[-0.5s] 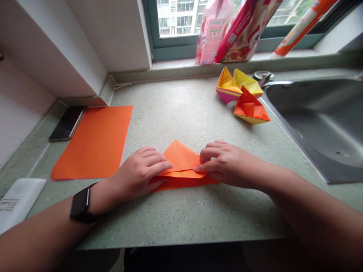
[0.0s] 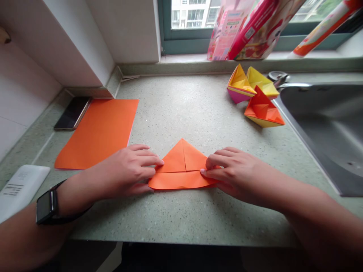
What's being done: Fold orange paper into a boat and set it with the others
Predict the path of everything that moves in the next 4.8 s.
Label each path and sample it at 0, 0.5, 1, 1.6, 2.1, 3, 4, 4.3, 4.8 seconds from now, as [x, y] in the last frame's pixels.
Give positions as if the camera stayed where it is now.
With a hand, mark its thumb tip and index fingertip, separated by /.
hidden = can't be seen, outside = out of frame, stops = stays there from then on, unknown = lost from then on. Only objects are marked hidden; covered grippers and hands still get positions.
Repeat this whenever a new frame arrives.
right hand: [211, 177]/[207, 182] [210, 176]/[206, 181] [205, 169]/[210, 176] [207, 159]/[196, 157] [207, 159]/[196, 158] [206, 160]/[196, 159] [208, 156]/[202, 154] [199, 177]/[194, 176] [226, 182]/[219, 185]

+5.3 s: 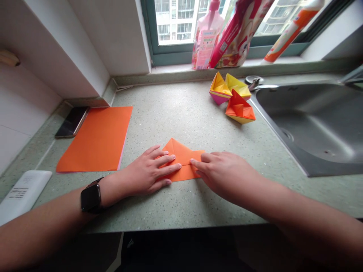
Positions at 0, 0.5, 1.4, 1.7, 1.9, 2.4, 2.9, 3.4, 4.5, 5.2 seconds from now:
partly folded orange paper: [179, 160] [178, 160] [172, 162] [174, 159] [173, 160] [173, 162] [173, 159] [175, 161] stops
left hand: [171, 182]/[180, 168] [176, 181]/[178, 168] [147, 179]/[147, 164] [190, 190]/[180, 166] [187, 188]/[181, 167] [160, 189]/[155, 170] [184, 184]/[177, 165] [185, 184]/[177, 165] [153, 183]/[150, 177] [169, 154]/[162, 150]
right hand: [203, 168]/[200, 171] [197, 168]/[198, 174] [193, 167]/[196, 172] [196, 171]/[190, 162] [188, 174]/[183, 165] [184, 173]/[182, 167] [186, 173]/[182, 169] [212, 163]/[207, 159] [211, 164]/[206, 164] [185, 144]/[183, 147]

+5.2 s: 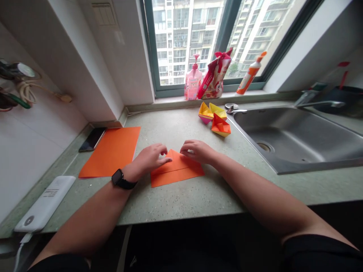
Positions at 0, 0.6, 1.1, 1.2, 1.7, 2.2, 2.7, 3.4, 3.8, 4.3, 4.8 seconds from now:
partly folded orange paper: [175, 168] [175, 170] [175, 167] [174, 162] [173, 145] [173, 148] [174, 150] [193, 129] [173, 150] [175, 153] [173, 157]
left hand: [170, 161]/[164, 158] [170, 173]/[163, 167] [170, 164]/[164, 166] [171, 160]/[164, 163] [165, 144]/[160, 150] [172, 152]/[168, 144] [174, 151]/[175, 149] [159, 141]/[153, 136] [166, 153]/[168, 145] [168, 164]/[169, 167] [164, 168]/[160, 173]
right hand: [182, 153]/[181, 156] [182, 157]/[178, 155] [183, 150]/[180, 145] [188, 139]/[186, 136] [185, 136]/[174, 146] [174, 152]/[170, 150] [173, 153]/[170, 150] [197, 132]/[195, 133] [176, 162]/[172, 159] [182, 163]/[178, 165] [185, 167]/[185, 172]

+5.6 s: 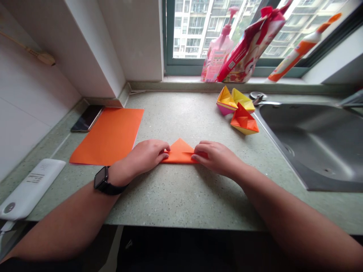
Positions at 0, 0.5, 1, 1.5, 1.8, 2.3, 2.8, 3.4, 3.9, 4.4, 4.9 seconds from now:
left hand: [166, 154]/[167, 158] [190, 182]/[195, 161] [188, 186]/[194, 164] unknown
right hand: [193, 156]/[196, 160] [192, 155]/[195, 158] [189, 154]/[194, 158] [202, 155]/[198, 153] [203, 156]/[200, 152] [203, 160]/[202, 150] [207, 162]/[202, 150] [207, 162]/[202, 150] [207, 162]/[201, 150] [212, 165]/[200, 152] [207, 161]/[199, 150]

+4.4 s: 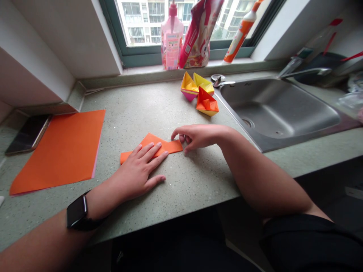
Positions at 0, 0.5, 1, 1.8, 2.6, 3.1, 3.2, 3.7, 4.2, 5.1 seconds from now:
left hand: [165, 177]/[167, 153] [175, 175]/[175, 151] [179, 173]/[178, 151] [178, 172]/[178, 152] [144, 156]/[147, 144] [142, 153]/[144, 152] [142, 153]/[144, 153] [140, 154]/[141, 154] [133, 155]/[138, 154] [131, 156]/[136, 152]
right hand: [184, 153]/[172, 142] [180, 150]/[171, 141] [182, 151]/[171, 141] [180, 148]/[178, 145] [181, 148]/[180, 146] [173, 150]/[171, 155] [173, 151]/[170, 155] [167, 154]/[170, 152] [161, 155]/[168, 152] [144, 158]/[160, 155]

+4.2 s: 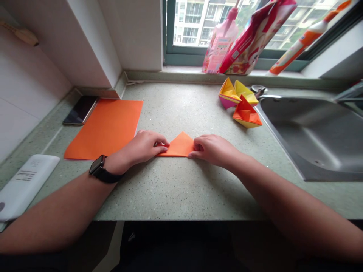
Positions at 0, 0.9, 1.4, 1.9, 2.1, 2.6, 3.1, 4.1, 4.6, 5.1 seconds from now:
partly folded orange paper: [181, 147] [177, 146] [169, 147] [167, 148] [166, 148] [172, 148] [177, 146] [178, 147] [184, 144] [186, 145]
left hand: [166, 149]/[168, 149] [163, 149]/[167, 146] [163, 150]/[167, 145] [160, 149]/[164, 144] [159, 149]/[163, 144] [158, 150]/[162, 145] [163, 149]/[170, 152] [142, 146]/[149, 153] [176, 166]/[185, 157] [176, 166]/[184, 157]
right hand: [189, 155]/[197, 154] [173, 154]/[189, 155] [166, 154]/[176, 153] [158, 154]/[174, 153] [155, 154]/[173, 153] [175, 153]/[179, 154] [182, 151]/[177, 157] [189, 152]/[182, 147] [192, 155]/[193, 150] [209, 158]/[214, 151]

